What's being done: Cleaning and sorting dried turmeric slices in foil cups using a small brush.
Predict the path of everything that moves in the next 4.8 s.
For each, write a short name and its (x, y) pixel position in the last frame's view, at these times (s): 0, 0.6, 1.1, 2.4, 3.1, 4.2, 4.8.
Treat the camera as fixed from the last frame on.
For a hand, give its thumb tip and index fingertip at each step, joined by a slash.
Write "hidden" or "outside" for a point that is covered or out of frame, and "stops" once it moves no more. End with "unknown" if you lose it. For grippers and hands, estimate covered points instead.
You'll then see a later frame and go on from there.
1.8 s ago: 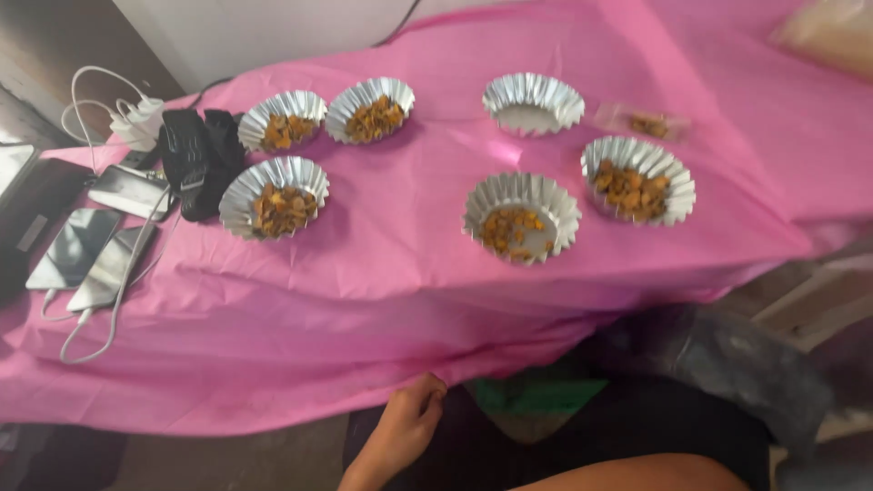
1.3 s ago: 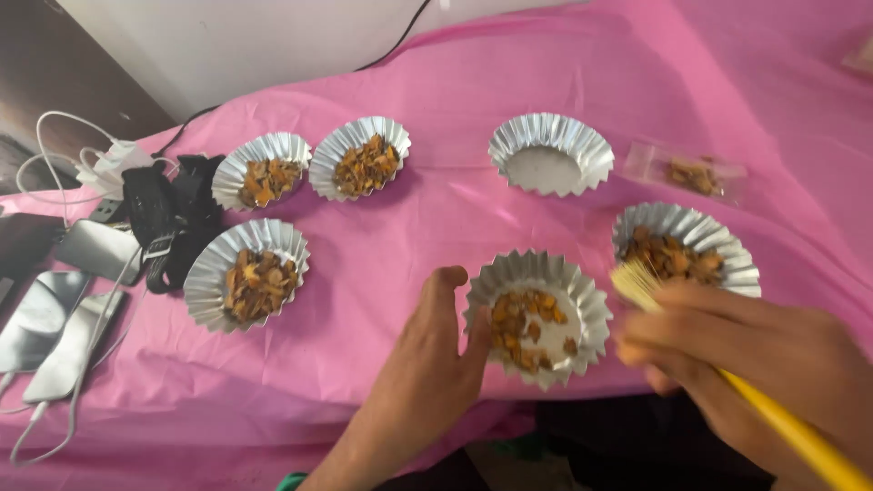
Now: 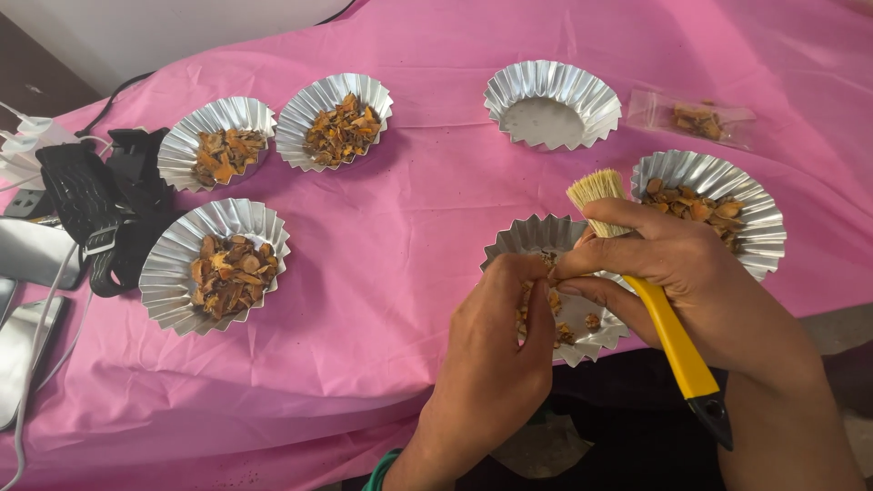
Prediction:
yellow-handled brush: (657, 307) (751, 390) (732, 399) (717, 408) (772, 388) (614, 278) (620, 268)
left hand: (541, 292)/(550, 283) (541, 311)/(537, 328) (551, 317)/(552, 329) (580, 344)/(587, 355) (533, 298)/(534, 301) (496, 287)/(497, 272) (499, 289)/(505, 273)
right hand: (592, 297)/(567, 253) (747, 382)/(672, 315) (685, 373)/(630, 339) (644, 358)/(694, 314) (723, 337)/(725, 317) (570, 279)/(556, 268) (604, 264)/(571, 256)

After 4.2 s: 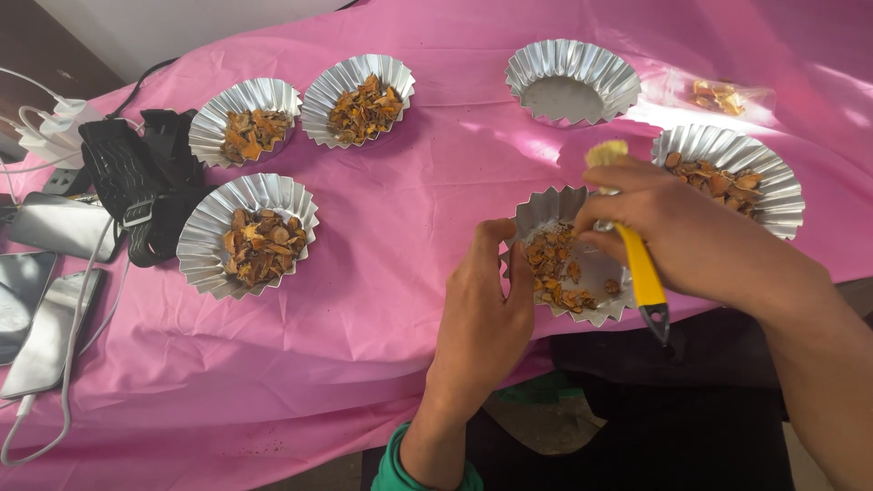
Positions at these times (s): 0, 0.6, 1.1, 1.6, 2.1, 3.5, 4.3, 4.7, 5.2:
yellow-handled brush: (634, 245) (639, 238) (595, 268) (619, 248) (615, 241) (623, 252) (761, 257) (728, 347) (662, 316)
left hand: (520, 251)/(520, 238) (523, 252)/(528, 239) (524, 251)/(530, 240) (524, 251)/(530, 244) (536, 251)/(534, 235) (547, 259)/(552, 249) (553, 254)/(548, 283) (566, 266)/(578, 284) (566, 261)/(551, 297)
right hand: (590, 247)/(576, 238) (624, 234)/(590, 227) (557, 284)/(545, 265) (582, 251)/(552, 231) (577, 246)/(570, 212) (584, 257)/(591, 257) (645, 208)/(670, 178) (616, 290)/(620, 261) (617, 281)/(580, 255)

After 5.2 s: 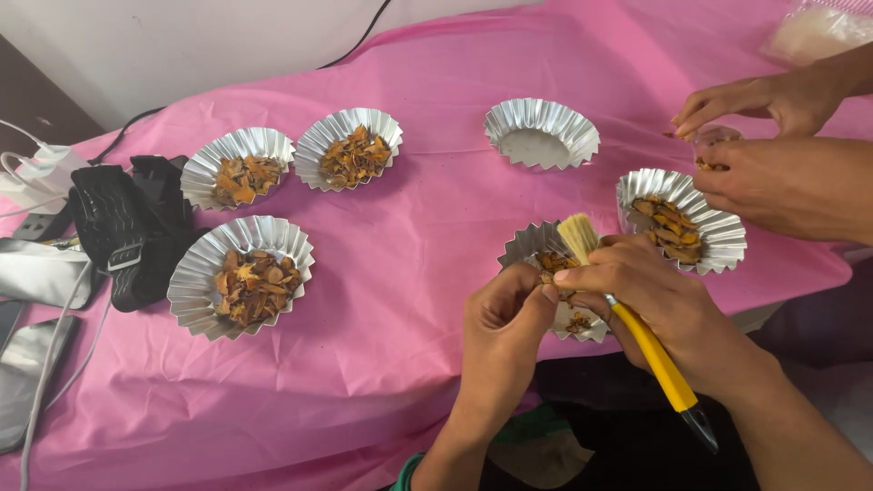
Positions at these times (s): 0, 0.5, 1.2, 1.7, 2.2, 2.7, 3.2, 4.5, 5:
yellow-handled brush: (638, 331) (663, 291) (714, 301) (664, 285) (593, 284) (643, 275) (702, 307) (651, 311) (634, 335)
left hand: (552, 286)/(541, 320) (555, 288)/(557, 295) (538, 277)/(545, 283) (517, 270)/(516, 250) (528, 275)/(530, 269) (541, 285)/(561, 271) (531, 277)/(541, 272) (544, 291)/(554, 286) (541, 284)/(533, 307)
right hand: (596, 303)/(563, 280) (569, 264)/(569, 269) (657, 247)/(629, 252) (597, 283)/(588, 290) (553, 294)/(540, 288) (563, 280)/(561, 271) (652, 248)/(632, 217) (563, 280)/(566, 272) (550, 294)/(560, 245)

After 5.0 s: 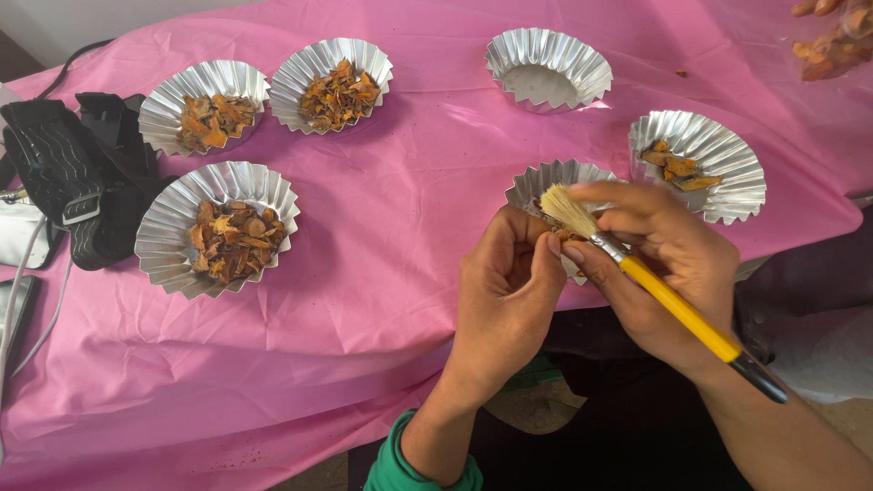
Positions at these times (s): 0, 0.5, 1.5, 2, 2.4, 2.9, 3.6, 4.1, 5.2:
yellow-handled brush: (660, 291) (739, 293) (609, 239) (665, 239) (702, 295) (703, 273) (668, 277) (741, 276) (597, 224)
left hand: (558, 236)/(548, 261) (566, 237)/(560, 256) (528, 226)/(521, 214) (562, 235)/(571, 225) (553, 233)/(554, 240) (556, 239)/(562, 246) (578, 252)/(577, 258) (561, 243)/(555, 254) (528, 227)/(526, 218)
right hand: (566, 248)/(579, 191) (672, 249)/(664, 212) (577, 237)/(569, 245) (574, 246)/(577, 220) (633, 265)/(613, 229) (635, 216)/(620, 218) (589, 247)/(586, 221) (673, 213)/(659, 219) (561, 229)/(534, 208)

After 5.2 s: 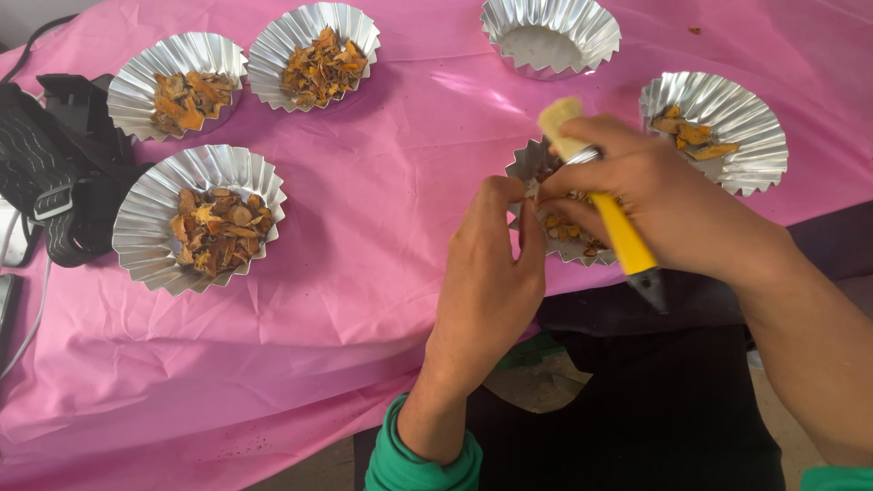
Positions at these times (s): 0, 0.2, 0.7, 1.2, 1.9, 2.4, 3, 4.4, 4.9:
yellow-handled brush: (607, 207) (655, 210) (762, 274) (672, 240) (630, 181) (839, 100) (683, 224) (597, 216) (619, 200)
fluted foil cup with small turmeric bits: (570, 200) (570, 200) (570, 200) (570, 200) (570, 200) (580, 197) (558, 214) (535, 206) (541, 207)
left hand: (533, 213)/(531, 204) (558, 218)/(559, 221) (566, 228)/(560, 244) (572, 226)/(578, 233) (536, 209)/(524, 191) (535, 209)/(531, 195) (491, 226)/(509, 205) (481, 224)/(491, 204) (485, 229)/(497, 205)
right hand: (567, 213)/(539, 191) (576, 213)/(572, 189) (702, 220)/(649, 229) (592, 214)/(581, 202) (622, 192)/(575, 163) (758, 75)/(766, 86) (631, 213)/(590, 192) (585, 246)/(541, 231) (640, 208)/(572, 191)

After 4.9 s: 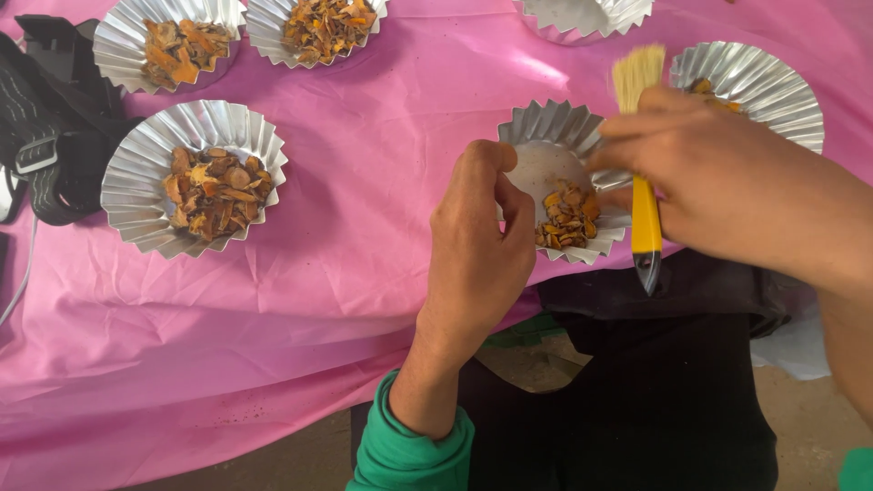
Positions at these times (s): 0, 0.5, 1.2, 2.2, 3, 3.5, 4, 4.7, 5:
yellow-handled brush: (644, 177) (626, 167) (712, 201) (665, 242) (775, 211) (844, 251) (769, 235) (750, 181) (609, 192)
left hand: (501, 204)/(516, 177) (496, 194)/(505, 179) (535, 191)/(525, 226) (567, 206)/(555, 255) (570, 200)/(574, 201) (588, 186)/(593, 196) (665, 208)/(676, 210) (536, 178)/(491, 127) (534, 171)/(500, 128)
right hand: (665, 187)/(593, 167) (616, 202)/(586, 189) (627, 156)/(601, 117) (609, 210)/(593, 206) (685, 176)/(676, 128) (788, 197)/(758, 168) (677, 192)/(677, 174) (700, 194)/(630, 150) (620, 188)/(578, 198)

